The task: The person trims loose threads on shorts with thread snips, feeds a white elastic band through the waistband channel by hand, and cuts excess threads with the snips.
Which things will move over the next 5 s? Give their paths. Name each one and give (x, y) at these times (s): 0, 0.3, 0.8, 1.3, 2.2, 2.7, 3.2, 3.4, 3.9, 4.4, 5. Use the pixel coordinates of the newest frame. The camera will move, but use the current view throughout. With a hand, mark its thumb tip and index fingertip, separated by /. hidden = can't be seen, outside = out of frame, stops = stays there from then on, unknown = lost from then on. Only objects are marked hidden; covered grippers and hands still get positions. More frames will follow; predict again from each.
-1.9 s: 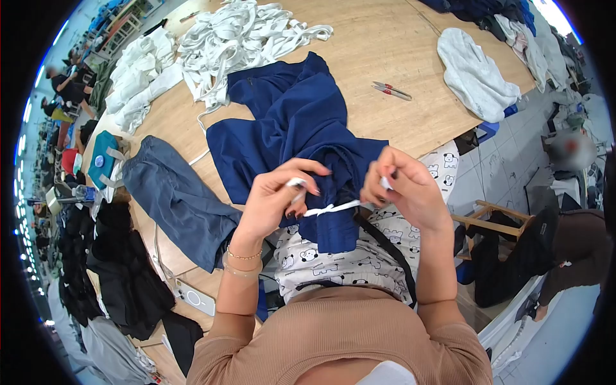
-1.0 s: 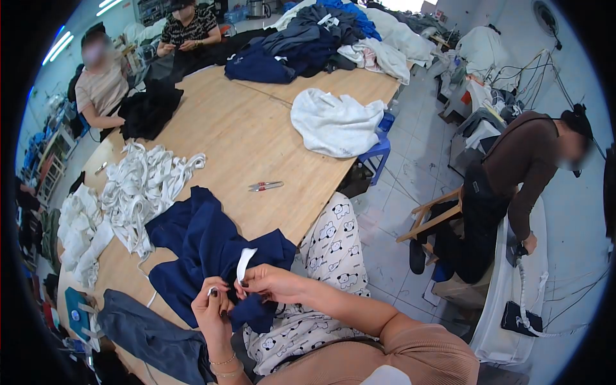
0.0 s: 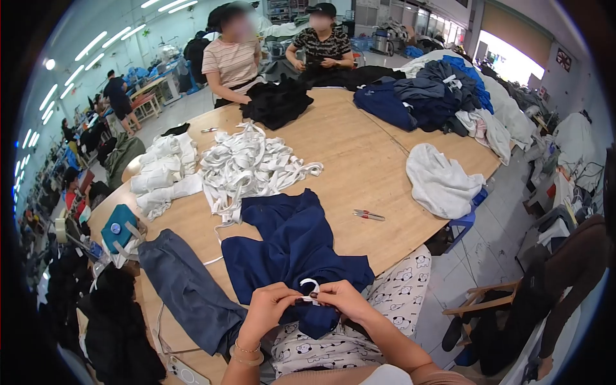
navy blue shorts: (287, 262) (285, 262) (286, 263) (288, 262) (284, 265) (287, 264) (294, 263) (298, 261) (286, 267) (250, 282) (159, 286)
white elastic band strip: (311, 293) (312, 294) (311, 299) (309, 308) (310, 300) (312, 300) (313, 299) (314, 297) (328, 270) (339, 253) (195, 239)
left hand: (296, 298)/(299, 294) (281, 284)/(289, 284) (305, 306)/(308, 299) (307, 308)/(309, 304) (302, 299)/(304, 297) (309, 301)/(312, 292) (314, 297)/(310, 297) (318, 296)/(310, 294) (309, 281)/(305, 280) (325, 309)/(302, 265) (89, 202)/(105, 197)
right hand: (315, 296)/(312, 301) (315, 297)/(308, 296) (316, 297)/(312, 298) (315, 305)/(312, 304) (312, 297)/(319, 293) (316, 296)/(324, 294) (320, 294)/(324, 290) (324, 291)/(324, 287) (354, 251)/(350, 249) (322, 261)/(320, 263) (218, 315)/(212, 290)

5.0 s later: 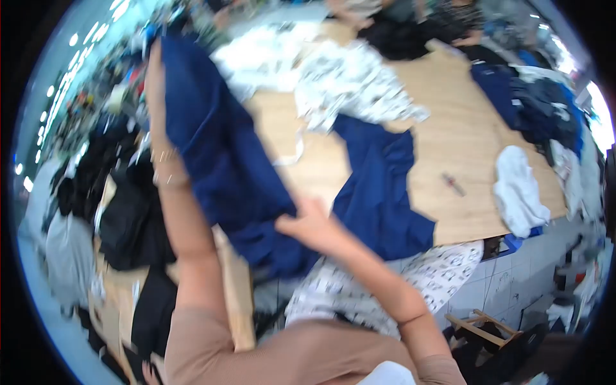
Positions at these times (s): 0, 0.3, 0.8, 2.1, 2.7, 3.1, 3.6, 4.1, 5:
navy blue shorts: (226, 164) (254, 189) (267, 193) (359, 244) stops
white elastic band strip: (279, 130) (238, 115) (238, 115) hidden hidden hidden hidden hidden hidden
left hand: (168, 55)/(191, 53) (232, 134)/(216, 126) (251, 140)/(236, 128) (350, 294)/(357, 294) (374, 299)/(379, 296) (366, 297)/(372, 294) (351, 291)/(356, 290) (345, 285)/(349, 285) (349, 175)/(354, 156)
right hand: (278, 219)/(281, 189) (275, 222)/(286, 196) (305, 245)/(299, 236) (389, 369)/(375, 363) (386, 371)/(378, 364) (372, 374)/(367, 368) (361, 371)/(352, 364) (354, 365)/(344, 358) (375, 201)/(389, 182)

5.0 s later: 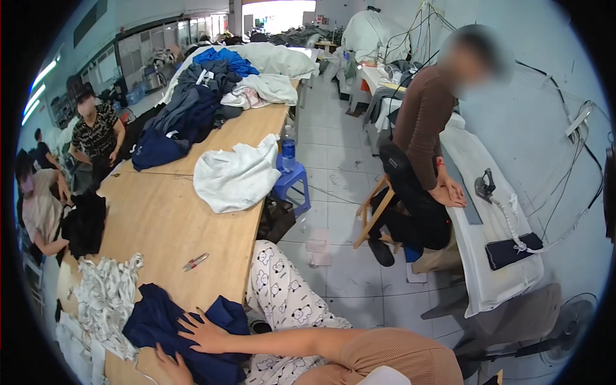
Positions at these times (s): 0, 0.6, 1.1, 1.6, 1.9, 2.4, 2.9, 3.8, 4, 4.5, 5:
navy blue shorts: (188, 335) (190, 337) (189, 335) (184, 337) (180, 342) (196, 379) (221, 314) (340, 278) (301, 306) (297, 331) (262, 364)
left hand: (172, 353)/(157, 343) (136, 323)/(126, 320) (134, 317)/(125, 314) (116, 322)/(110, 314) (97, 307)/(91, 299) (165, 363)/(162, 359) (141, 327)/(130, 313) (282, 364)/(281, 360) (271, 361)/(255, 343) outside/(265, 382) outside/(211, 384)
right hand: (192, 347)/(177, 329) (192, 337)/(185, 331) (193, 338)/(185, 331) (193, 339)/(184, 332) (189, 338)/(181, 328) (208, 367)/(195, 359) (284, 209)/(275, 204) (315, 270)/(311, 267) (274, 311)/(274, 311) outside unknown

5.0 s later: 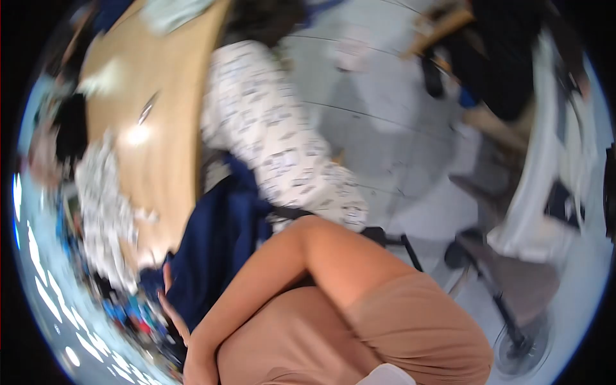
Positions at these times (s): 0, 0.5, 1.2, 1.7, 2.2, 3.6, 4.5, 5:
navy blue shorts: (217, 245) (222, 273) (103, 298) (59, 286) (81, 297) (94, 253) (144, 258) (133, 255)
left hand: (163, 294)/(174, 267) (241, 295)/(240, 287) (103, 308)/(98, 303) unknown
right hand: outside (232, 379)/(224, 379) (42, 254)/(33, 233) unknown

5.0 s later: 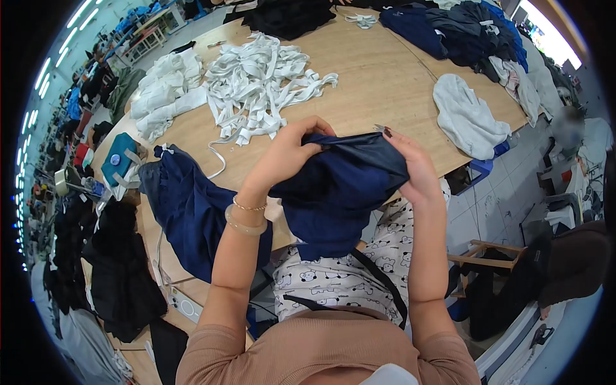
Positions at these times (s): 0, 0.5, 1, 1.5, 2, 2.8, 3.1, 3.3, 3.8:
navy blue shorts: (337, 191) (337, 196) (335, 176) (338, 171) (334, 159) (343, 159) (344, 162) (345, 160) (342, 170)
left hand: (321, 151)/(330, 139) (322, 176)/(328, 156) (338, 131)/(341, 117) (336, 120)/(333, 121) (315, 99)/(323, 97) (302, 78)/(309, 73) (318, 99)/(325, 92) (327, 103)/(334, 101) (330, 112)/(337, 110)
right hand: (387, 134)/(377, 135) (391, 129)/(384, 129) (381, 86)/(368, 83) (364, 67)/(354, 70) (357, 60)/(350, 64) (342, 82)/(344, 75) (361, 82)/(355, 76) (361, 84)/(353, 82) (355, 90)/(349, 92)

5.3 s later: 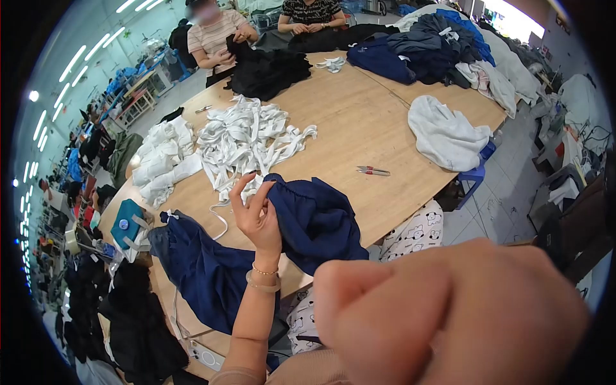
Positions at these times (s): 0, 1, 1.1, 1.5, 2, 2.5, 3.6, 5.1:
navy blue shorts: (316, 221) (313, 230) (313, 229) (312, 228) (321, 229) (320, 232) (315, 234) (316, 238)
left hand: (264, 198)/(270, 180) (268, 201)/(272, 184) (268, 201)/(271, 184) (268, 195)/(272, 178) (298, 215)/(304, 207) (293, 221)/(302, 210) (309, 220)/(314, 209) (293, 221)/(303, 216)

